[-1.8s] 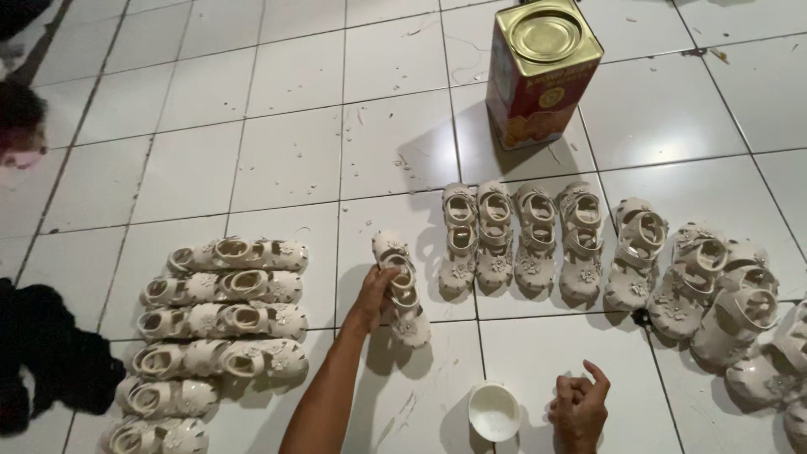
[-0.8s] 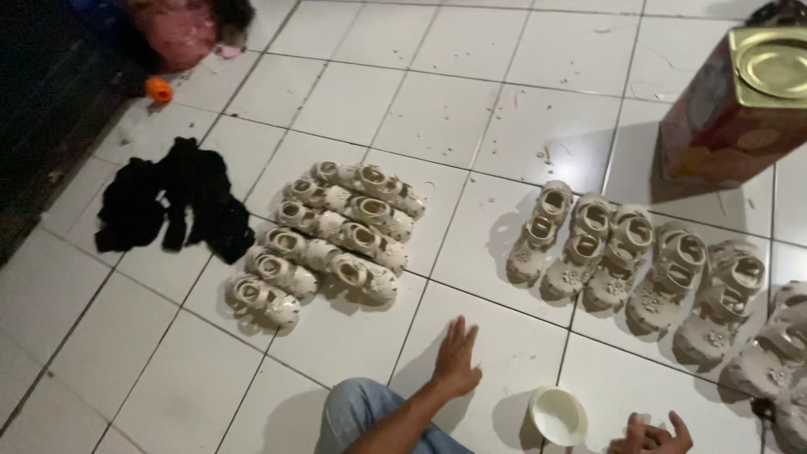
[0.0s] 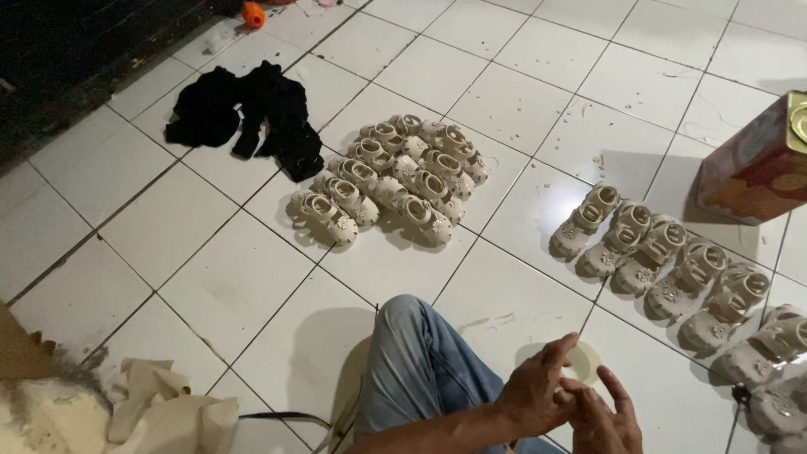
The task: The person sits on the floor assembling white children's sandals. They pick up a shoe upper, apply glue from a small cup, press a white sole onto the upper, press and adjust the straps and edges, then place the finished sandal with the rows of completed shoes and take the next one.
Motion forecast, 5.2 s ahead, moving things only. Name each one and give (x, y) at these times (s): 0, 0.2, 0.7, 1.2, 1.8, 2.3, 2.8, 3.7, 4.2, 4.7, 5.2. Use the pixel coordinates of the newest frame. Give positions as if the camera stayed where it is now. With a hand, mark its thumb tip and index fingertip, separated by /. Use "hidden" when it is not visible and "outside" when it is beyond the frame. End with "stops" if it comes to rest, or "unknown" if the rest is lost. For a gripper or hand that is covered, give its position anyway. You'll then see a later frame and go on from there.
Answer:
white flowered child's sandal: hidden hidden hidden (394, 233) (446, 370) (522, 355) (562, 383) (562, 397) (563, 399) (560, 409) (581, 411)
white flowered child's sandal: (425, 219) (425, 219) (425, 219) (442, 232) (518, 413) (677, 416) stops
left hand: (588, 397)/(569, 337) (580, 413)/(565, 344) (412, 219)/(417, 197) (423, 242)/(434, 233) (421, 387)/(449, 352) (534, 376)/(526, 351) (560, 404)/(564, 391) (553, 448)/(553, 379) (551, 447)/(557, 388) (559, 433)/(570, 402) (572, 393)/(551, 410)
right hand: (592, 381)/(609, 358) (582, 371)/(586, 353) (603, 367)/(624, 359) (585, 376)/(616, 366) (531, 422)/(563, 394) (543, 432)/(608, 404) (594, 415)/(669, 394) (607, 406)/(655, 373) (595, 415)/(628, 372) (570, 441)/(630, 375) (568, 426)/(632, 405)

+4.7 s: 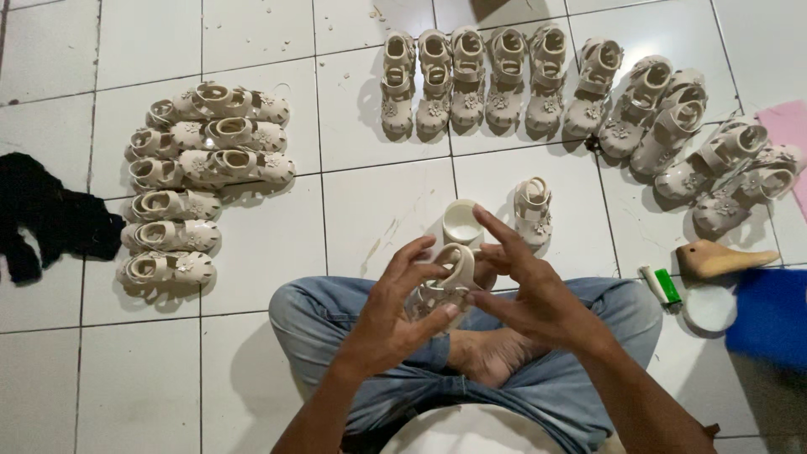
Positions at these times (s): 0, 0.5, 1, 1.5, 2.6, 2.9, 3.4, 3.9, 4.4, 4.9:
white flowered child's sandal: (444, 285) (465, 268) (475, 276) (469, 267) (468, 313) (458, 286) (467, 325) (451, 289) (451, 272) (461, 254)
left hand: (452, 306)/(446, 273) (451, 258)/(448, 282) (448, 241)/(448, 271) (459, 256)/(462, 268) (473, 292)/(467, 280) (468, 346)/(437, 267) (447, 381)/(447, 292) (443, 349)/(434, 274) (447, 307)/(421, 249) (470, 273)/(462, 259)
right hand: (469, 300)/(478, 209) (464, 288)/(490, 237) (467, 336)/(472, 321) (491, 303)/(529, 247) (499, 286)/(523, 212) (508, 275)/(535, 214) (496, 323)/(515, 211) (492, 288)/(525, 213) (482, 274)/(524, 193) (482, 266)/(529, 201)

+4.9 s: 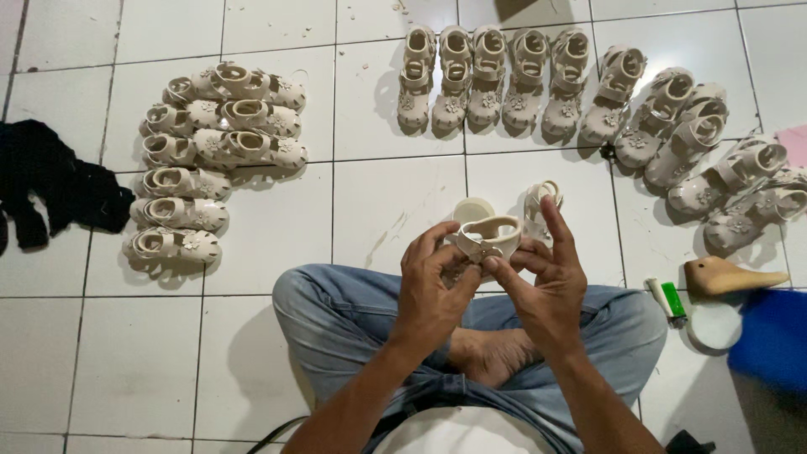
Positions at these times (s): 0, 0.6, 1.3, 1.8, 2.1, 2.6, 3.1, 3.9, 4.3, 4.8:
white flowered child's sandal: (472, 252) (468, 268) (422, 295) (417, 282) (424, 274) (444, 295) (453, 314) (452, 330) (455, 326) (458, 316)
left hand: (480, 271)/(473, 257) (465, 280)/(461, 278) (424, 288)/(422, 285) (414, 271)/(414, 274) (420, 263)/(422, 265) (440, 276)/(441, 281) (452, 299)/(453, 299) (450, 313)/(463, 309) (448, 308)/(456, 310) (453, 299)/(457, 300)
right hand: (492, 266)/(544, 203) (470, 302)/(509, 221) (468, 256)/(477, 222) (469, 253)/(480, 240) (472, 236)/(478, 212) (496, 292)/(470, 276) (505, 299)/(478, 284) (496, 325)/(472, 312) (505, 329)/(481, 314) (499, 330)/(475, 320)

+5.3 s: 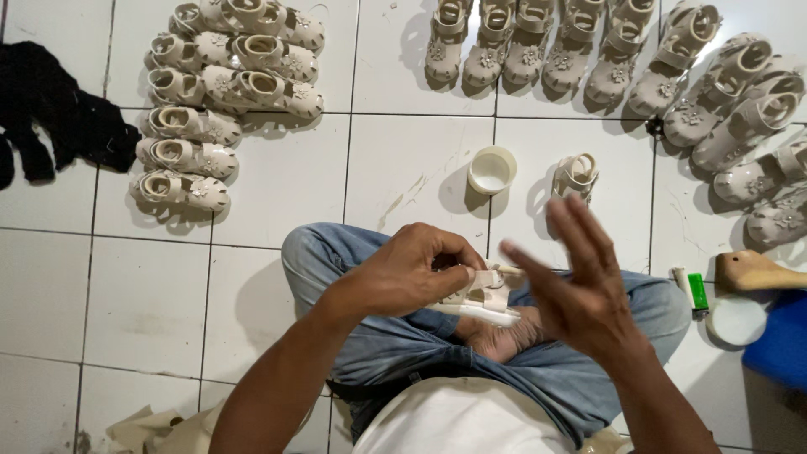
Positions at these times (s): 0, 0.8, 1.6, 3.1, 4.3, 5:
white flowered child's sandal: (477, 295) (474, 262) (475, 262) (380, 203) (429, 193) (443, 209)
left hand: (468, 277)/(476, 274) (482, 286)/(476, 245) (424, 236)/(462, 248) (342, 176)/(366, 177) (387, 164)/(417, 160) (408, 181)/(430, 174)
right hand: (534, 269)/(509, 253) (517, 272)/(556, 206) (528, 285)/(574, 228) (470, 187)/(486, 148) (513, 266)/(496, 235) (492, 272)/(485, 259)

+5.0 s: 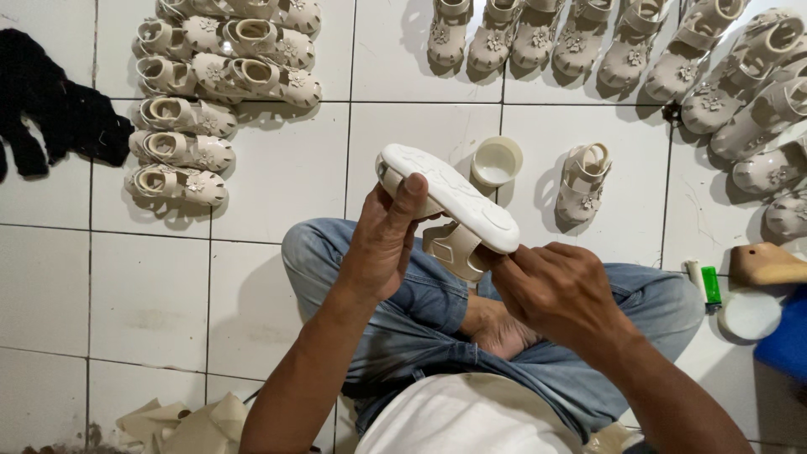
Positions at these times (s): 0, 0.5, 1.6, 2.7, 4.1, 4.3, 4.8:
white flowered child's sandal: (448, 209) (450, 213) (394, 198) (431, 213) (431, 213) (445, 220) (469, 230)
left hand: (410, 182)/(434, 170) (416, 188)/(437, 168) (352, 182)/(383, 177) (400, 189)/(423, 179) (398, 189)/(421, 188) (403, 193)/(433, 195) (479, 288)/(472, 239)
right hand: (499, 272)/(491, 259) (500, 273)/(493, 258) (469, 190)/(495, 181) (489, 271)/(472, 252) (495, 282)/(487, 254) (468, 281)/(481, 249) (501, 214)/(528, 152)

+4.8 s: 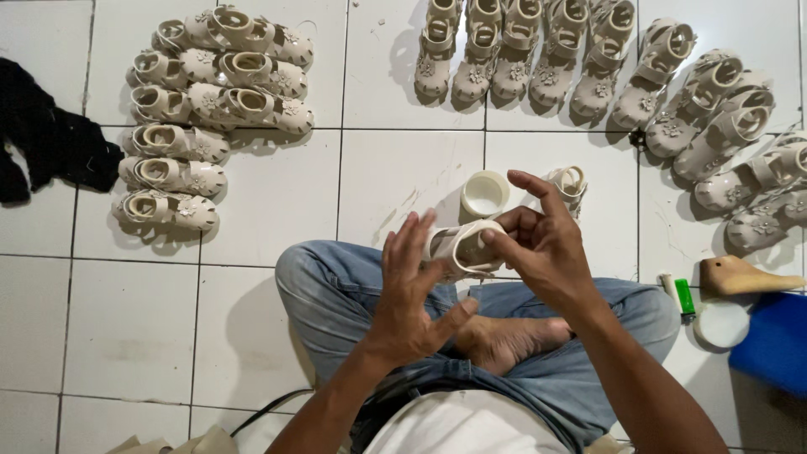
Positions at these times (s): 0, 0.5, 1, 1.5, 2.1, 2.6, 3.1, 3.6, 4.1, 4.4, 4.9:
white flowered child's sandal: (460, 250) (462, 274) (440, 250) (400, 173) stops
white flowered child's sandal: (565, 198) (565, 198) (565, 198) (569, 202) (488, 226) (462, 275) (456, 296) (464, 279) (483, 254) (483, 253) (482, 263)
left hand: (471, 304)/(462, 258) (457, 332)/(436, 228) (439, 287)/(428, 241) (412, 196)/(354, 169) (453, 220)/(481, 214) (420, 233)/(473, 237) (423, 237)/(474, 252) (425, 235)/(456, 244) (472, 269)/(478, 263) (477, 276)/(460, 233) (483, 308)/(448, 234)
right hand: (488, 235)/(511, 177) (494, 235)/(503, 190) (530, 226)/(538, 200) (533, 214)/(620, 176) (478, 290)/(556, 227) (519, 279)/(567, 215) (492, 311)/(535, 223) (504, 263)/(538, 187) (513, 255)/(561, 182) (509, 255)/(556, 189) (519, 258)/(547, 188)

